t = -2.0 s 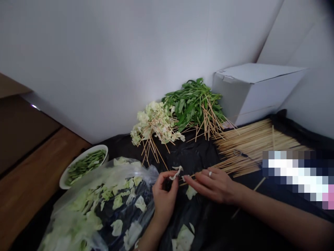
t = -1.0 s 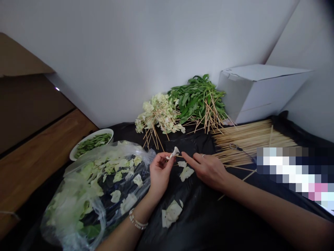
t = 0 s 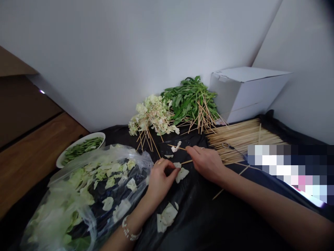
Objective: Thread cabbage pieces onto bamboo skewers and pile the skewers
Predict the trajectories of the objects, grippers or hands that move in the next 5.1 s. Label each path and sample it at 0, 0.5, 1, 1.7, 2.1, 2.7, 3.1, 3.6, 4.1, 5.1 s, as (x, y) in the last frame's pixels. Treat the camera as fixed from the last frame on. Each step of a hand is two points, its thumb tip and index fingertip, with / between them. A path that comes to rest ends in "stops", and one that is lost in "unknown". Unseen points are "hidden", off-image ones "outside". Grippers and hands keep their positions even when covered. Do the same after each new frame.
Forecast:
bamboo skewer: (185, 150) (185, 149) (185, 149) (181, 156) (181, 157) (181, 156) (182, 158) (182, 159) (185, 150) (181, 159)
curled pale cabbage piece: (176, 146) (175, 146) (175, 146) (171, 154) (171, 156) (171, 154) (173, 155) (173, 156) (177, 146) (173, 158)
pale green cabbage piece: (182, 174) (181, 168) (165, 152) (162, 152) (164, 153) (165, 152) (167, 154) (170, 156) (175, 146) (171, 158)
small pale cabbage piece: (177, 165) (177, 165) (177, 165) (177, 165) (177, 165) (177, 165) (177, 165) (177, 165) (178, 166) (162, 156)
left hand: (178, 168)/(174, 169) (181, 173)/(177, 171) (164, 155)/(164, 152) (160, 154)/(160, 154) (163, 157)/(161, 154) (161, 154)/(162, 151) (165, 158)/(163, 153) (167, 159)/(166, 155) (181, 173)/(181, 165) (164, 157)/(159, 156)
right hand: (194, 153)/(187, 150) (193, 153)/(186, 150) (192, 153)/(185, 147) (191, 158)/(181, 153) (191, 160)/(181, 156) (191, 160)/(182, 157) (191, 160)/(182, 158) (190, 162)/(183, 163) (191, 153)/(185, 152) (187, 162)/(182, 161)

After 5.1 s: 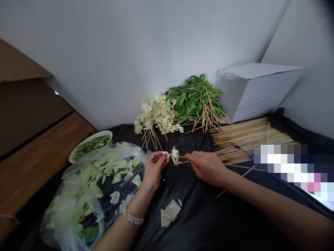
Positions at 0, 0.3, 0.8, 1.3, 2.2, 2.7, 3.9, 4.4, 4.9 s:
bamboo skewer: (185, 157) (185, 157) (186, 157) (186, 154) (187, 150) (184, 154) (184, 156) (185, 155) (187, 149)
small pale cabbage piece: (166, 154) (169, 155) (171, 154) (175, 151) (176, 147) hidden hidden hidden hidden
tiny cabbage scrap: hidden hidden hidden hidden (174, 161) (165, 153) (169, 152) (170, 151) hidden
left hand: (168, 155)/(163, 154) (169, 155)/(166, 154) (171, 157)/(168, 156) (171, 157)/(170, 153) (171, 161)/(173, 160) (168, 154)/(166, 151) (168, 154)/(167, 153) (171, 156)/(169, 153) (175, 219)/(183, 206)
right hand: (191, 160)/(185, 159) (192, 160)/(186, 159) (193, 162)/(186, 159) (195, 158)/(187, 155) (195, 154)/(187, 150) (193, 159)/(184, 154) (193, 160)/(184, 156) (194, 158)/(185, 154) (195, 154)/(186, 148)

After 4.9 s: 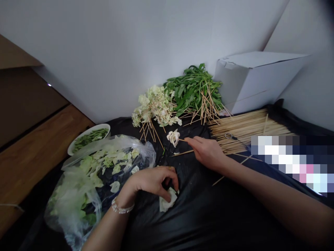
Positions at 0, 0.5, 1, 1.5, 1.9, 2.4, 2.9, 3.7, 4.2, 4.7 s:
bamboo skewer: (185, 141) (186, 139) (178, 148) (180, 147) (180, 147) (180, 147) (180, 148) stops
broad white cabbage piece: (170, 197) (170, 154) (157, 143) (162, 142) (163, 143) (163, 143) (163, 143) (164, 145) stops
left hand: (172, 205)/(179, 193) (173, 153)/(171, 150) (160, 143)/(157, 142) (158, 142)/(161, 140) (160, 143)/(161, 139) (161, 144)/(162, 140) (161, 144)/(159, 142) (162, 145)/(163, 141) stops
right hand: (192, 145)/(184, 140) (192, 143)/(185, 138) (188, 151)/(178, 147) (188, 151)/(178, 148) (189, 151)/(180, 150) (192, 152)/(181, 147) (189, 152)/(181, 149) (189, 154)/(181, 152) (191, 155)/(181, 152) (192, 155)/(181, 151)

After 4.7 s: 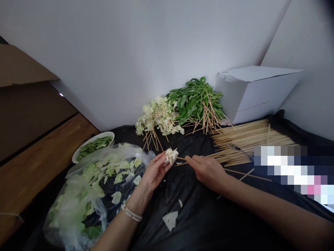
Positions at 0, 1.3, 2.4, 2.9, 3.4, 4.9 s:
bamboo skewer: (184, 160) (182, 162) (228, 98) (214, 98) (170, 104) hidden
broad white cabbage piece: (169, 155) (168, 155) (211, 64) (196, 76) (157, 88) hidden
flat triangular cabbage piece: (170, 220) (170, 220) (170, 220) (170, 220) (170, 220) (151, 199)
left hand: (167, 155)/(168, 151) (161, 150)/(167, 150) (193, 186)/(195, 185) (192, 186)/(195, 183) (192, 187)/(194, 183) (137, 145)/(150, 156)
right hand: (195, 165)/(184, 160) (185, 164)/(180, 168) (232, 114)/(227, 112) (222, 108)/(216, 108) (172, 108)/(170, 109) (157, 200)/(152, 198)

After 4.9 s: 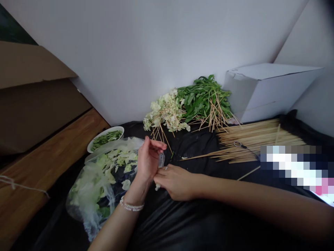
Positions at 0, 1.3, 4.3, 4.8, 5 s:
clear plastic bag of cabbage: (110, 183) (114, 186) (117, 181) (114, 181) (113, 185)
left hand: (148, 135)/(159, 146) (109, 165)/(103, 168) (108, 166)/(108, 159) unknown
right hand: (164, 188)/(159, 185) (160, 191)/(152, 190) stops

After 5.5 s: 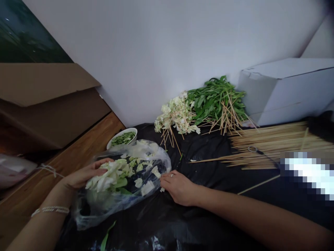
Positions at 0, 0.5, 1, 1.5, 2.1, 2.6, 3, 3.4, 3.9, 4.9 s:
flat triangular cabbage piece: (162, 189) (182, 168) (202, 146) (206, 161) (216, 180) stops
clear plastic bag of cabbage: (121, 183) (120, 173) stops
handful of cabbage pieces: (107, 176) (165, 164) (190, 168) stops
bamboo skewer: (218, 159) (218, 159) hidden hidden (213, 153) (204, 145) (199, 144) stops
small square cabbage piece: hidden hidden hidden hidden (184, 152) (184, 153) (179, 144) (183, 145) (177, 143) (176, 145)
left hand: (108, 169)/(116, 163) (164, 162)/(170, 151) (190, 172)/(196, 158) (188, 155)/(192, 148) (177, 146)/(180, 153) (183, 152)/(182, 151) (179, 147)/(178, 146) (182, 148)/(180, 147) (177, 146)/(174, 140) (175, 143)/(178, 143)
right hand: (169, 189)/(163, 189) (177, 155)/(175, 153) (203, 148)/(201, 146) (205, 155)/(203, 160) (216, 152)/(217, 155) (210, 147)/(208, 148) (210, 149)/(201, 143) stops

